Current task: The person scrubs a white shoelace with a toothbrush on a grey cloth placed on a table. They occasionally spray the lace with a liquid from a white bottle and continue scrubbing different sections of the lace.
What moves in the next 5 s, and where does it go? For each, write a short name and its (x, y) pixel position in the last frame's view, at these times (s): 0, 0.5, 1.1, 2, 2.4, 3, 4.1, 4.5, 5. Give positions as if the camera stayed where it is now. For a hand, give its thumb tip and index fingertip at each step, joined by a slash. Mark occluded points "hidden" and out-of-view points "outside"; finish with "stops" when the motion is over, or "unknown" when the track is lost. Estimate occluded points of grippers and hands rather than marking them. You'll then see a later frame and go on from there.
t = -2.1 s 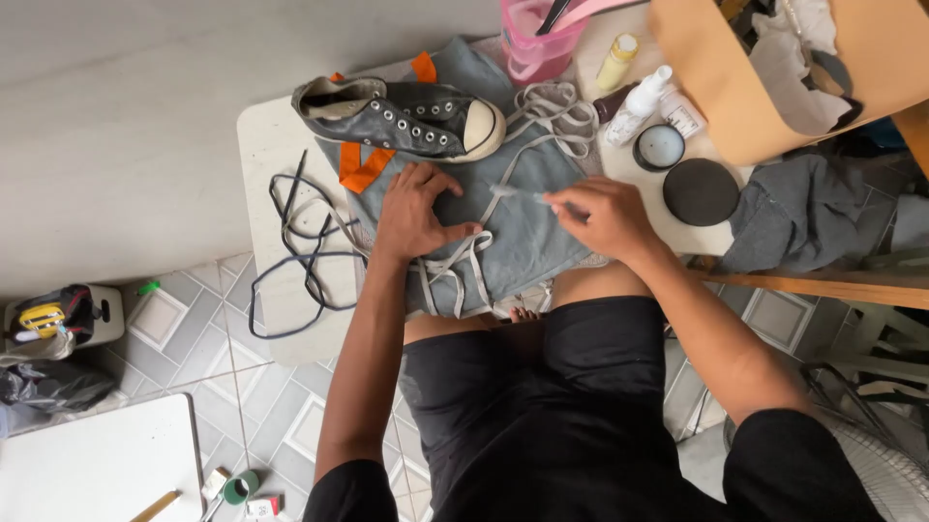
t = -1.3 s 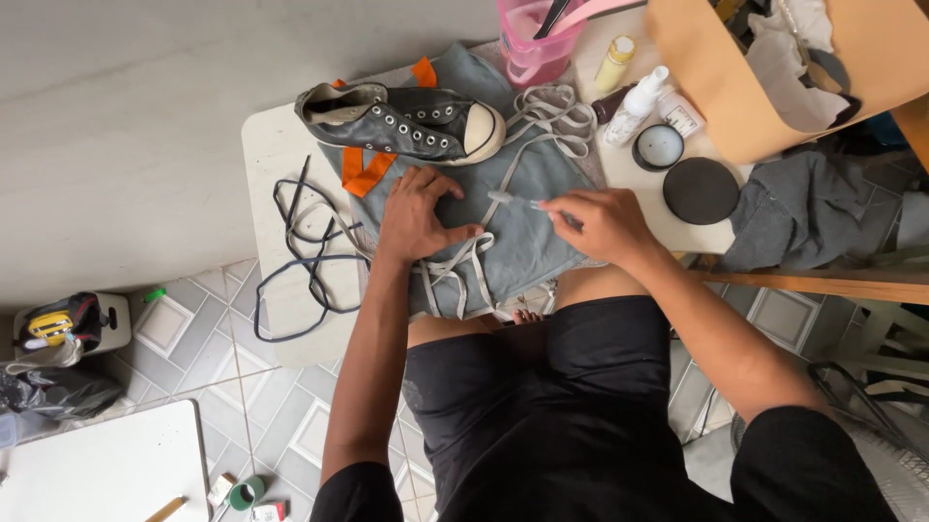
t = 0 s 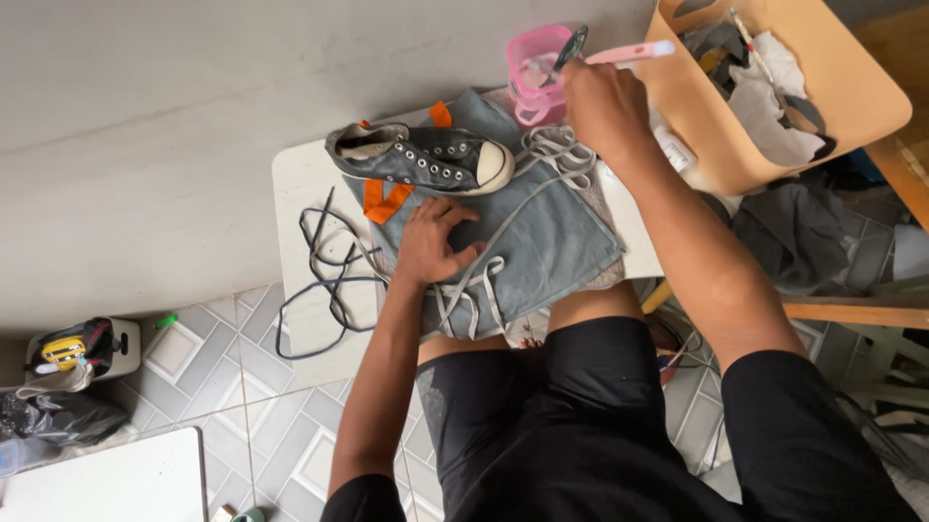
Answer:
clear grey toothbrush: (560, 75) (560, 213) (549, 205) (566, 184) (546, 210) (547, 211) (533, 232) (536, 226) (524, 242)
left hand: (479, 253)/(474, 219) (506, 244)/(502, 219) (510, 248)/(502, 220) (507, 250)/(501, 223) (508, 251)/(502, 223) (507, 251)/(501, 225) (486, 239)/(487, 212) (484, 247)/(488, 216) (484, 248)/(482, 197)
right hand: (579, 87)/(577, 84) (580, 225)/(569, 217) (565, 220)/(557, 212) (578, 194)/(577, 190) (563, 218)/(560, 216) (568, 222)/(562, 218) (553, 242)/(546, 239) (554, 235)/(547, 232) (544, 255)/(536, 251)

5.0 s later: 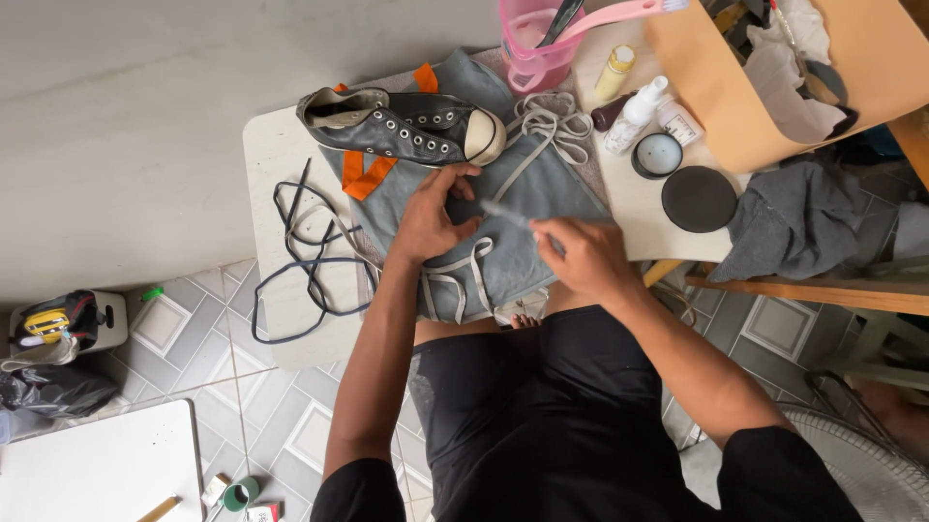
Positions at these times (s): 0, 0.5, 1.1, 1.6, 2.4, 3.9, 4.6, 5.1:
clear grey toothbrush: (523, 220) (529, 211) (556, 188) (553, 191) (558, 187) (554, 209) (564, 176) (583, 180)
white shoelace: (533, 155) (537, 155) (542, 155) (541, 155) (544, 151) (553, 156) (540, 167) (549, 174)
left hand: (480, 226)/(478, 172) (481, 226)/(479, 175) (481, 227)/(479, 175) (481, 229)/(479, 180) (490, 219)/(478, 210) (461, 185)/(462, 165) (455, 195)/(450, 176) (457, 216)/(457, 197)
right hand: (543, 235)/(535, 230) (549, 228)/(542, 224) (569, 200)/(564, 198) (570, 207)/(566, 202) (576, 203)/(569, 194) (574, 211)/(570, 211) (586, 186)/(575, 185) (588, 193)/(591, 187)

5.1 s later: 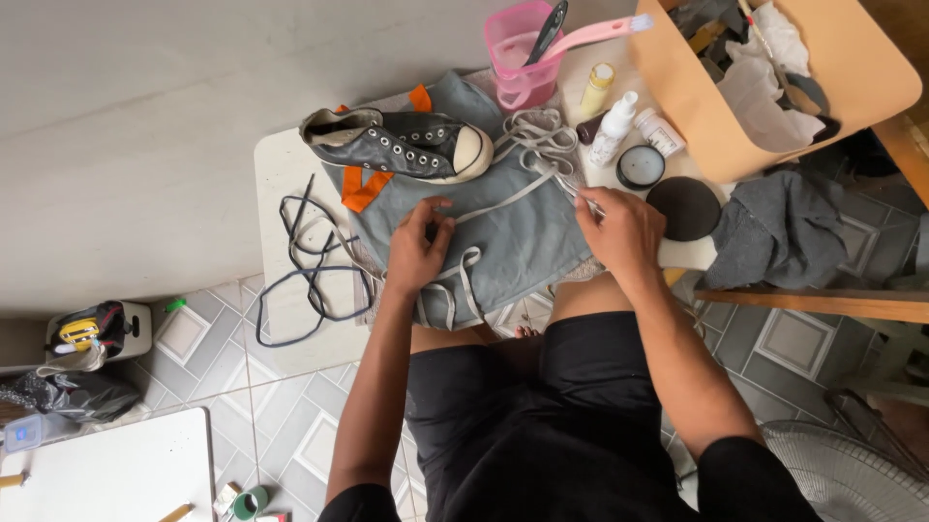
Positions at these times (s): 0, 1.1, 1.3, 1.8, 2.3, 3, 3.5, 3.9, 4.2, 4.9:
clear grey toothbrush: (572, 188) (498, 237) (507, 226) (518, 227) (509, 244) (550, 196) (519, 219) (523, 218) (526, 219) (570, 184)
white shoelace: (537, 183) (521, 198) (519, 199) (520, 189) (518, 186) (519, 173) (516, 174) (513, 176) (516, 178) (529, 178)
left hand: (450, 224)/(450, 206) (451, 228)/(449, 210) (455, 231)/(451, 215) (457, 233)/(453, 216) (458, 234)/(453, 217) (459, 232)/(454, 215) (462, 233)/(455, 216) (458, 239)/(457, 216) stops
right hand: (577, 200)/(581, 195) (521, 246)/(512, 236) (521, 238)/(520, 235) (532, 239)/(530, 240) (522, 256)/(518, 255) (562, 208)/(562, 206) (532, 231)/(533, 229) (536, 230)/(537, 229) (542, 235)/(541, 231) (580, 197)/(585, 195)

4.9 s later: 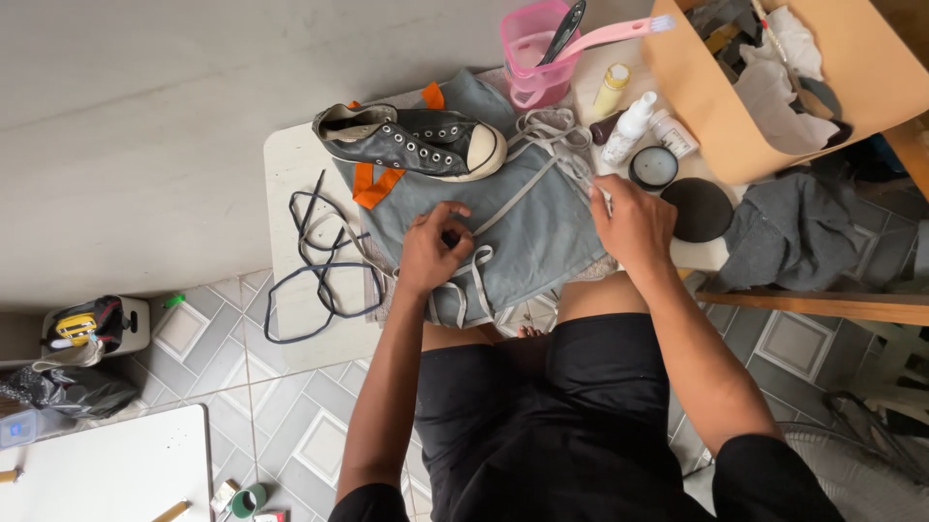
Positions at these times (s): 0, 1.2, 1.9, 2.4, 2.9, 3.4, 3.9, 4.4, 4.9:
white shoelace: (451, 284) (451, 284) (451, 284) (429, 275) (422, 275) (422, 275) (422, 275) (422, 275) (409, 270)
left hand: (467, 238)/(467, 214) (524, 243)/(485, 195) (519, 250)/(469, 207) (566, 248)/(526, 185) (563, 238)/(523, 182) (562, 245)/(522, 190) (565, 239)/(525, 181) (573, 249)/(529, 188) (523, 263)/(458, 219)
right hand: (593, 191)/(598, 188) (596, 200)/(593, 190) (595, 201)/(594, 192) (597, 201)/(593, 193) (594, 207)/(593, 202) (589, 204)/(587, 195) (590, 202)/(589, 195) (585, 203)/(586, 193) (584, 207)/(584, 196)

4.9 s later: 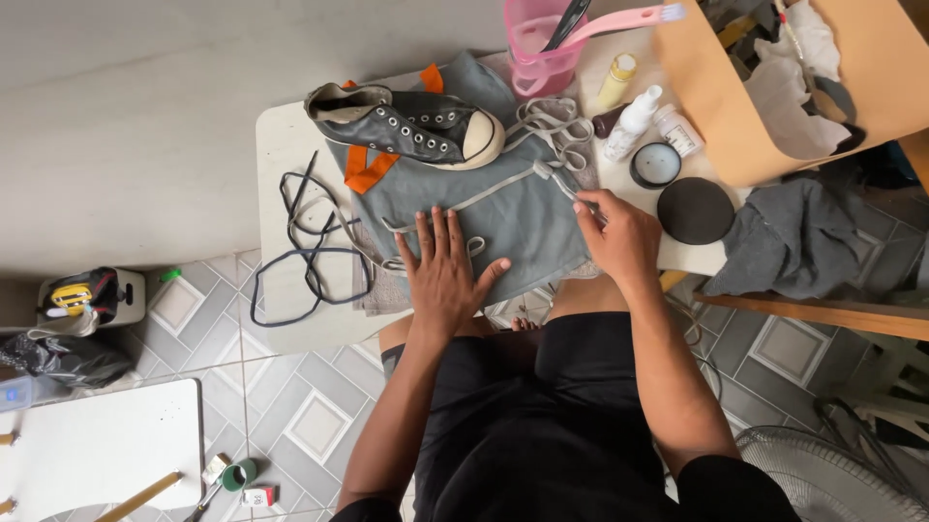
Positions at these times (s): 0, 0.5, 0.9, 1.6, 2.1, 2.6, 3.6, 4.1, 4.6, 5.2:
clear grey toothbrush: (570, 193) (571, 194) (568, 194) (543, 199) (540, 198) (566, 174) (563, 173) stops
white shoelace: (398, 264) (412, 271) (409, 273) (409, 273) (409, 273) (409, 273) (405, 278) (383, 246) (364, 218) (355, 214)
left hand: (513, 263)/(451, 215) (579, 256)/(508, 189) (569, 268)/(501, 199) (567, 283)/(497, 210) (568, 288)/(499, 212) (499, 356)/(472, 348) (341, 339)/(350, 336) unknown
right hand: (578, 209)/(579, 198) (577, 210)/(579, 198) (574, 211)/(577, 200) (554, 215)/(557, 205) (560, 203)/(562, 198) (573, 189)/(576, 184) (573, 187)/(577, 183) (572, 188)/(575, 182) stops

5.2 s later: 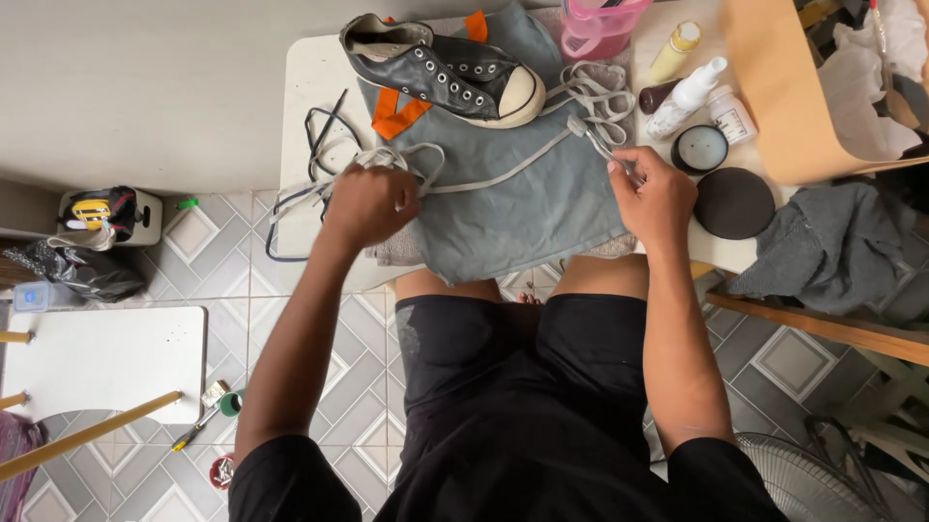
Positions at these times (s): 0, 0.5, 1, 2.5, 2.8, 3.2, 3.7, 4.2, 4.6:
clear grey toothbrush: (604, 149) (612, 147) (616, 149) (571, 179) (587, 155) (630, 104) (632, 60) (635, 13) (557, 167)
white shoelace: (549, 146) (549, 146) (572, 142) (566, 133) (558, 123) (555, 101) (551, 110) stops
white shoelace: (386, 160) (357, 155) (376, 146) stops
left hand: (413, 198)/(403, 197) (437, 163)/(430, 127) (494, 191)/(480, 191) (550, 237)/(525, 189) (551, 240)/(526, 191) (548, 242)/(523, 193) (543, 242)/(517, 194) stops
right hand: (610, 167)/(615, 161) (620, 163)/(623, 158) (624, 164)/(625, 155) (590, 182)/(585, 173) (600, 169)/(598, 160) (635, 107)/(640, 99) outside/(617, 1) (647, 26)/(644, 14) (582, 177)/(577, 165)

